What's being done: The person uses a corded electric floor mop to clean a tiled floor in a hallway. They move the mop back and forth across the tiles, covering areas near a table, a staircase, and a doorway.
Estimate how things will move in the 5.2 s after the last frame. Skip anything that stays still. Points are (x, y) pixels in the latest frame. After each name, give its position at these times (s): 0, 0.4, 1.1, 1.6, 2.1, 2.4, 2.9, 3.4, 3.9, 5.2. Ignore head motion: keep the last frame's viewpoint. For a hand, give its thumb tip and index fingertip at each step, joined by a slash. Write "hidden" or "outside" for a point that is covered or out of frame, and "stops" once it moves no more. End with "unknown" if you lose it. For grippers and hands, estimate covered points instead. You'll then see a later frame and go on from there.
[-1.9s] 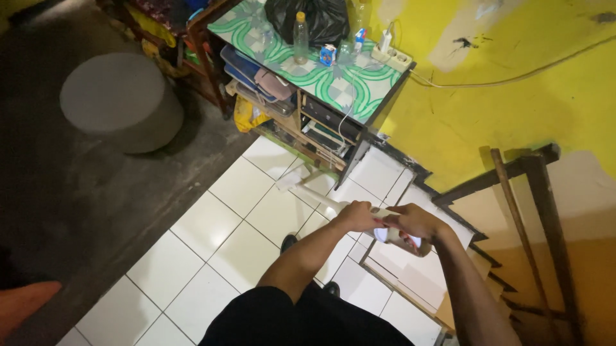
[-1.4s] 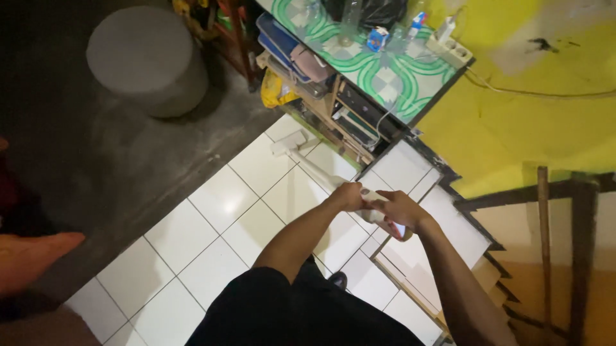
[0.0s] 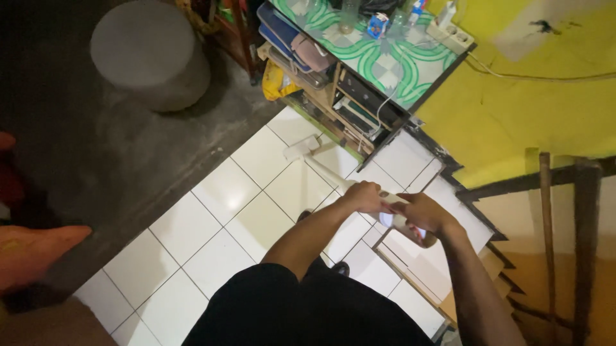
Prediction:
white electric stick mop: (347, 186) (382, 212) (363, 187) (331, 158) (301, 150) (303, 160) (321, 204) (342, 265) (353, 271) (380, 169)
left hand: (393, 215)/(376, 197) (433, 243)/(412, 220) (407, 217)/(391, 201) (366, 187)/(352, 174) (331, 181)/(323, 168) (332, 187)/(324, 175) (358, 235)/(348, 220) (384, 311)/(367, 290) (380, 324)/(381, 305) (365, 205)/(375, 199)
right hand: (395, 206)/(394, 199) (437, 230)/(434, 230) (414, 209)/(408, 203) (360, 174)/(362, 171) (325, 171)/(329, 167) (323, 182)/(331, 177) (347, 231)/(352, 237) (379, 301)/(381, 309) (389, 318)/(381, 325) (360, 190)/(373, 185)

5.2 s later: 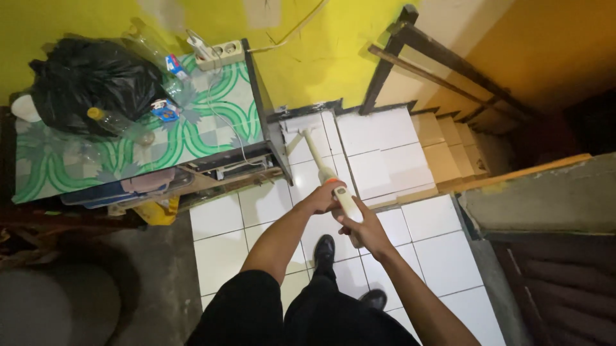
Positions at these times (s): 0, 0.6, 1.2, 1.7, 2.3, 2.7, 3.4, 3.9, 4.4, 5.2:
white electric stick mop: (327, 175) (338, 209) (344, 295) (352, 303) (335, 236) (320, 186) (321, 202) (312, 257) (332, 309) (330, 266)
left hand: (347, 204)/(347, 189) (356, 240)/(357, 221) (375, 333)/(366, 305) (380, 335)/(372, 308) (360, 269)/(356, 245) (342, 218)/(338, 203) (344, 237)/(340, 220) (346, 294)/(337, 269) outside/(366, 325) (355, 310)/(354, 281)
right hand: (339, 219)/(340, 199) (357, 257)/(360, 237) outside/(373, 338) outside (358, 294)/(357, 271) (339, 234)/(342, 214) (338, 257)/(339, 232) (336, 327)/(335, 300) outside (349, 340)/(350, 315)

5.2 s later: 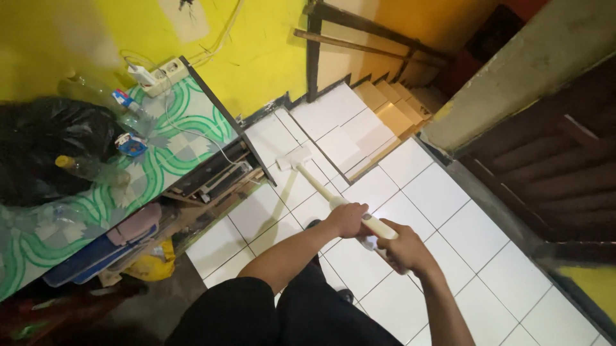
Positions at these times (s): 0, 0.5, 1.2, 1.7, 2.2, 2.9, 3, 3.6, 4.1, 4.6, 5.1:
white electric stick mop: (338, 203) (319, 158) (324, 154) (356, 198) (386, 233) (364, 209) (359, 205) (304, 167) (300, 174) (321, 205) (341, 233)
left hand: (376, 234)/(363, 214) (342, 188)/(340, 171) (352, 186)/(347, 168) (399, 233)/(383, 213) (440, 272)/(419, 247) (415, 231)/(399, 216) (408, 228)/(392, 212) (337, 196)/(327, 176) (335, 201)/(325, 184) (364, 231)/(350, 211) (382, 246)/(380, 236)
right hand: (380, 241)/(372, 227) (347, 188)/(344, 174) (354, 181)/(349, 169) (403, 235)/(396, 225) (454, 277)/(450, 258) (437, 245)/(421, 221) (429, 240)/(412, 216) (339, 197)/(331, 179) (335, 204)/(328, 192) (364, 239)/(359, 220) (401, 273)/(395, 248)

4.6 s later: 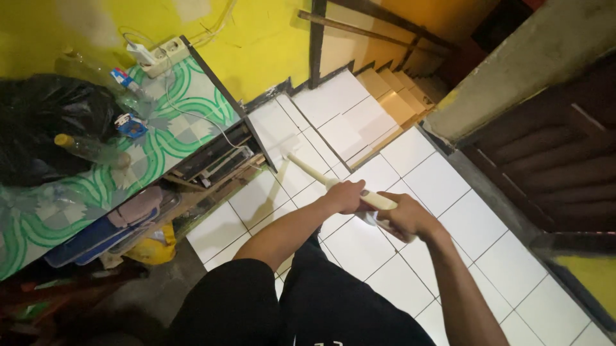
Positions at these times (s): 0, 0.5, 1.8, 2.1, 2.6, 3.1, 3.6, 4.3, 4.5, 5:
white electric stick mop: (332, 185) (353, 212) (314, 183) (302, 180) (312, 184) (345, 210) (370, 225) (338, 194) (327, 180) (315, 166)
left hand: (374, 210)/(360, 193) (392, 225)/(390, 216) (352, 208)/(340, 191) (332, 207)/(325, 192) (345, 210)/(336, 194) (386, 227)/(381, 216) (415, 249)/(409, 232) (380, 224)/(363, 205) (360, 210)/(347, 189) (333, 186)/(333, 176)
right hand: (378, 214)/(372, 197) (415, 245)/(408, 224) (357, 212)/(349, 202) (335, 212)/(327, 197) (349, 216)/(342, 203) (400, 239)/(396, 227) (436, 261)/(433, 244) (378, 228)/(374, 215) (363, 213)/(357, 205) (345, 196)/(337, 183)

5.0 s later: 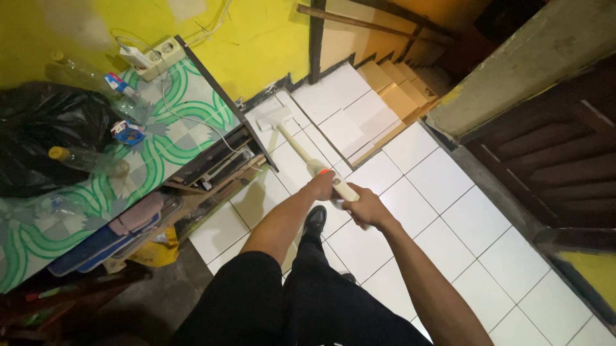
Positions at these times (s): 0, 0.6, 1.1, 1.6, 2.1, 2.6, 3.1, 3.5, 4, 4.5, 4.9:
white electric stick mop: (316, 167) (330, 188) (364, 224) (361, 221) (335, 193) (324, 183) (340, 204) (360, 227) (375, 242) (359, 219) (340, 182)
left hand: (335, 186)/(335, 175) (355, 205)/(354, 197) (409, 248)/(392, 231) (401, 238)/(393, 229) (367, 223)/(354, 204) (349, 211)/(342, 196) (367, 222)/(364, 215) (411, 256)/(389, 235) (431, 277)/(405, 249) (406, 257)/(385, 234) (367, 214)/(359, 197)
right hand: (347, 205)/(339, 189) (373, 225)/(367, 211) (425, 264)/(420, 248) (426, 267)/(416, 244) (374, 237)/(368, 220) (356, 226)/(350, 211) (385, 246)/(382, 225) (421, 271)/(419, 250) (445, 290)/(438, 264) (417, 271)/(408, 246) (376, 227)/(370, 213)

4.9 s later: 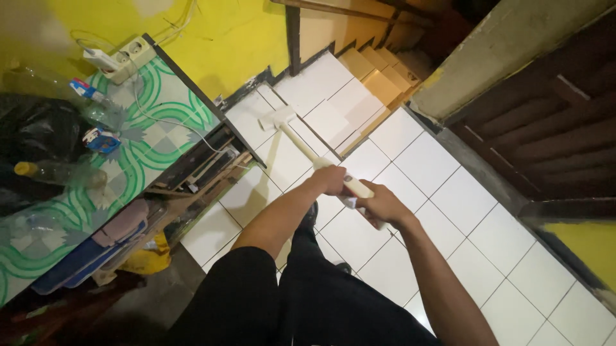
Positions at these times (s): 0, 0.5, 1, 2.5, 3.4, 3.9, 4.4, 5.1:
white electric stick mop: (321, 164) (307, 139) (336, 157) (359, 190) (300, 151) (330, 178) (369, 214) (339, 191)
left hand: (351, 194)/(342, 180) (329, 153)/(328, 152) (367, 187)/(354, 175) (402, 207)/(395, 199) (328, 178)/(318, 154) (374, 200)/(354, 182) (419, 229)/(405, 210) (387, 211)/(367, 191)
right hand: (357, 203)/(351, 192) (335, 170)/(329, 159) (379, 193)/(371, 179) (437, 224)/(423, 209) (332, 186)/(327, 175) (378, 210)/(376, 198) (439, 237)/(439, 230) (394, 220)/(391, 207)

